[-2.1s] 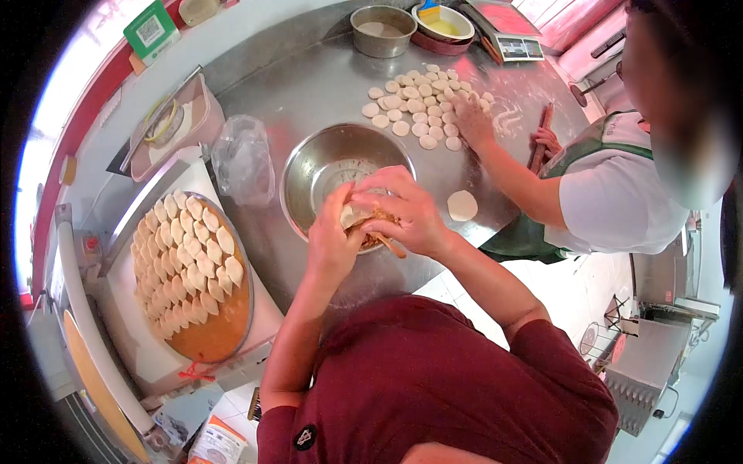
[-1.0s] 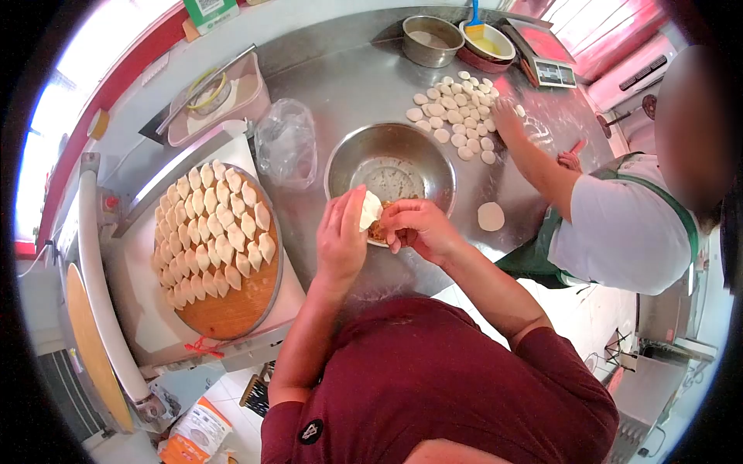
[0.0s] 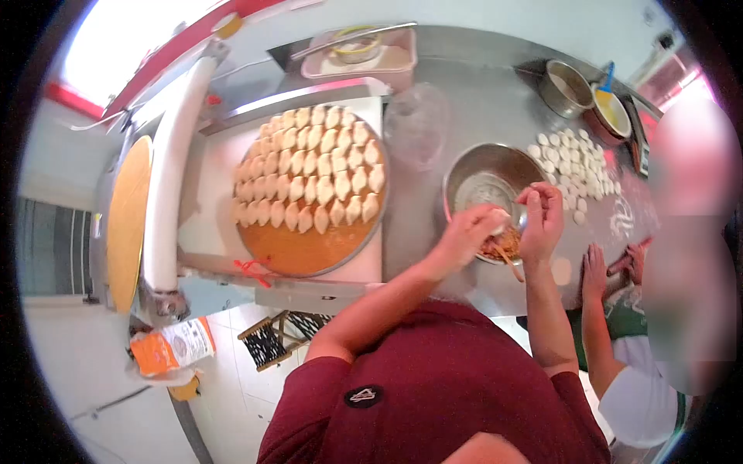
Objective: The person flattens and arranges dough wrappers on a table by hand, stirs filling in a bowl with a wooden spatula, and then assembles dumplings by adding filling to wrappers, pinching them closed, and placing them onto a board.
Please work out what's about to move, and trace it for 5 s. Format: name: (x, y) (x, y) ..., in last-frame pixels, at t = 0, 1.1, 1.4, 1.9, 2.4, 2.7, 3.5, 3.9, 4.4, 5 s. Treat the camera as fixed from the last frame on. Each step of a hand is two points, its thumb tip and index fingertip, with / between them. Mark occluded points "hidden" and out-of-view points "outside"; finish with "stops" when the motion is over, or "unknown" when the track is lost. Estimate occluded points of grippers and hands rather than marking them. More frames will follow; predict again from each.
folded white dumpling: (499, 220) (357, 232) stops
dough wrapper / dumpling: (561, 271) (561, 271) (561, 271) (561, 271) (561, 271) (561, 271) (561, 271) (561, 271) (560, 270) (578, 234)
left hand: (501, 217)/(507, 221) (356, 228)/(351, 230) (355, 230)/(350, 231) (462, 223)/(476, 196) (496, 234)/(504, 207) (495, 227)/(498, 209) (496, 228)/(517, 210) (484, 219)/(495, 204) (498, 212)/(498, 206) (526, 216)/(532, 217)
right hand: (531, 194)/(530, 186) (537, 207)/(533, 204) (524, 209)/(522, 205) (518, 221)/(517, 199) (540, 227)/(541, 210) (524, 231)/(520, 213) (514, 229)/(502, 216) (525, 229)/(528, 219) (562, 274)/(570, 278) (582, 241)/(589, 230)

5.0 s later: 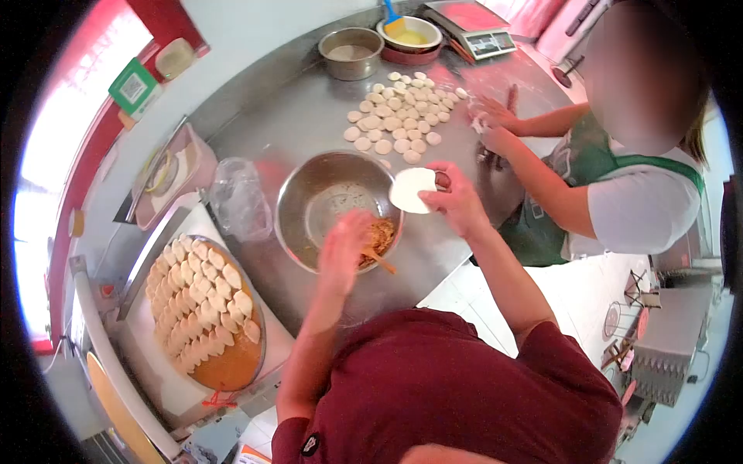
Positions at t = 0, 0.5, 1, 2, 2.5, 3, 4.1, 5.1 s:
dough wrapper / dumpling: (413, 190) (294, 236) (274, 248) (280, 243) (315, 230) (282, 236) (279, 242) (289, 241)
wooden spatula: (377, 258) (377, 258) (367, 245) (353, 243) (339, 226) (358, 231) (351, 242) (370, 228)
left hand: (343, 224)/(357, 214) (282, 233)/(285, 222) (258, 245)/(269, 229) (257, 241)/(270, 226) (271, 223)/(309, 211) (242, 239)/(276, 218) (244, 242)/(269, 227) (254, 240)/(279, 226)
right hand: (421, 194)/(426, 175) (373, 237)/(366, 224) (368, 252)/(367, 245) (359, 225)/(360, 233) (363, 239)/(353, 223) (363, 232)/(361, 233) (354, 232)/(357, 237) (385, 221)/(379, 224)

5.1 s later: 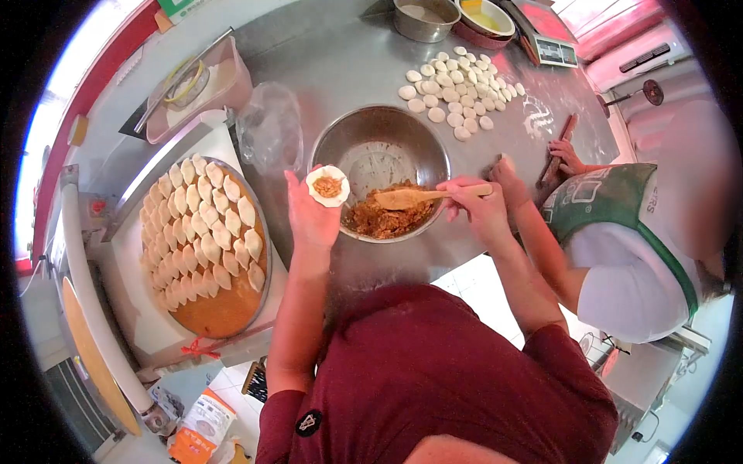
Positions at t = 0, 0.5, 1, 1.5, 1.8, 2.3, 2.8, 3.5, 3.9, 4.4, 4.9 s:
dough wrapper / dumpling: (327, 186) (326, 188) (328, 193) (353, 185) (352, 187) (357, 188) (373, 198) (379, 200) (382, 193) (375, 196) (365, 185)
wooden spatula: (432, 195) (421, 210) (408, 207) (380, 184) (378, 208) (400, 235) (424, 239) stops
left hand: (287, 176)/(320, 167) (287, 177)/(322, 167) (287, 182)/(326, 171) (310, 170)/(349, 164) (307, 172)/(347, 164) (314, 174)/(360, 166) (341, 180)/(378, 176) (349, 177)/(387, 172) (388, 190)/(379, 163) (367, 184)/(368, 171) (346, 180)/(362, 179)
right hand: (447, 193)/(438, 194) (431, 207)/(427, 209) (425, 198)/(419, 206) (412, 203)/(406, 185) (403, 231)/(397, 208) (408, 229)/(396, 214) (392, 215)/(394, 207) (389, 199)/(388, 188) (390, 192)/(392, 183) (387, 191)/(385, 166) (367, 212)/(366, 164)

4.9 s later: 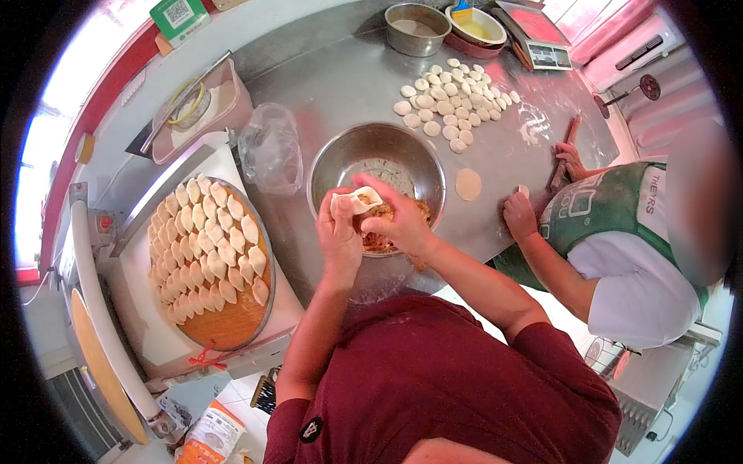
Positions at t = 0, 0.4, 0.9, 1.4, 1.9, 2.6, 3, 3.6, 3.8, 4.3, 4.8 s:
dough wrapper / dumpling: (358, 202) (368, 201) (358, 200) (371, 199) (364, 197) (380, 205) (380, 210) (377, 214) (368, 206) (354, 211) (353, 216)
left hand: (339, 198)/(356, 196) (354, 195)/(362, 196) (342, 196)/(358, 195) (351, 194)/(363, 194) (354, 195)/(366, 196) (372, 188)/(390, 198) (372, 186)/(386, 203) (365, 189)/(379, 200) (361, 198)/(378, 200) (367, 217)/(359, 198) (365, 220)/(356, 207)
right hand: (361, 228)/(359, 182) (360, 221)/(362, 182) (371, 231)/(373, 181) (367, 221)/(364, 182) (365, 204)/(361, 185) (389, 176)/(354, 186) (384, 178)/(352, 189) (376, 189)/(356, 192) (378, 196)/(364, 194) (372, 212)/(372, 166) (374, 205)/(359, 174)

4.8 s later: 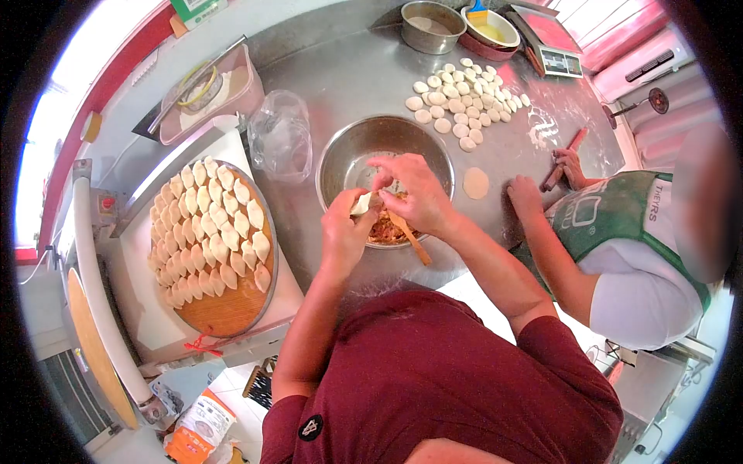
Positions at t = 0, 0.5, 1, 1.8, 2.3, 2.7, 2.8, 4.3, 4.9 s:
dough wrapper / dumpling: (363, 204) (360, 202) (361, 203) (369, 207) (376, 206) (370, 205) (366, 205) (364, 211) (368, 220)
left hand: (374, 209)/(366, 196) (368, 207)/(360, 193) (372, 209)/(350, 176) (381, 212)/(366, 180) (349, 196)/(386, 194) (340, 197)/(377, 198) (339, 197)/(373, 195) (354, 205)/(368, 203) (379, 217)/(374, 209)
right hand: (385, 195)/(373, 162) (387, 188)/(378, 157) (399, 202)/(390, 193) (391, 203)/(381, 180) (379, 207)/(388, 140) (410, 179)/(409, 155) (397, 191)/(394, 181) (396, 187)/(384, 154) (360, 209)/(346, 195)

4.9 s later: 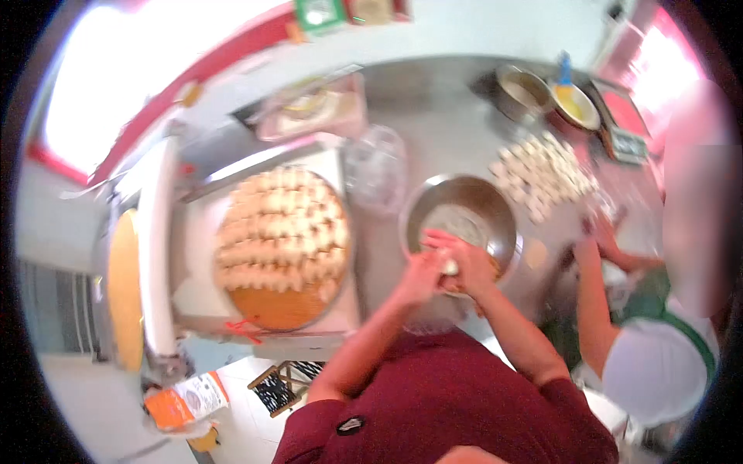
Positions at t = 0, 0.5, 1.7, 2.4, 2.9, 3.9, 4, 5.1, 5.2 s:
dough wrapper / dumpling: (448, 266) (453, 263) (308, 296) (310, 295) (310, 296) (321, 294) stops
round dough wrapper: hidden hidden hidden hidden hidden (529, 265) (529, 265) (499, 249) (473, 254)
left hand: (455, 265)/(451, 258) (454, 241)/(462, 252) (309, 295)/(305, 292) (329, 303)/(319, 305) (334, 306)/(322, 307) (446, 256)/(459, 228) (457, 254)/(469, 223) (456, 237)/(482, 236) (463, 239)/(480, 232)
right hand: (443, 254)/(432, 240) (468, 234)/(435, 232) (489, 244)/(477, 229) (488, 243)/(479, 227) (488, 244)/(478, 230) (467, 244)/(465, 226) (478, 244)/(474, 231) (499, 247)/(501, 238) (479, 263)/(482, 244)

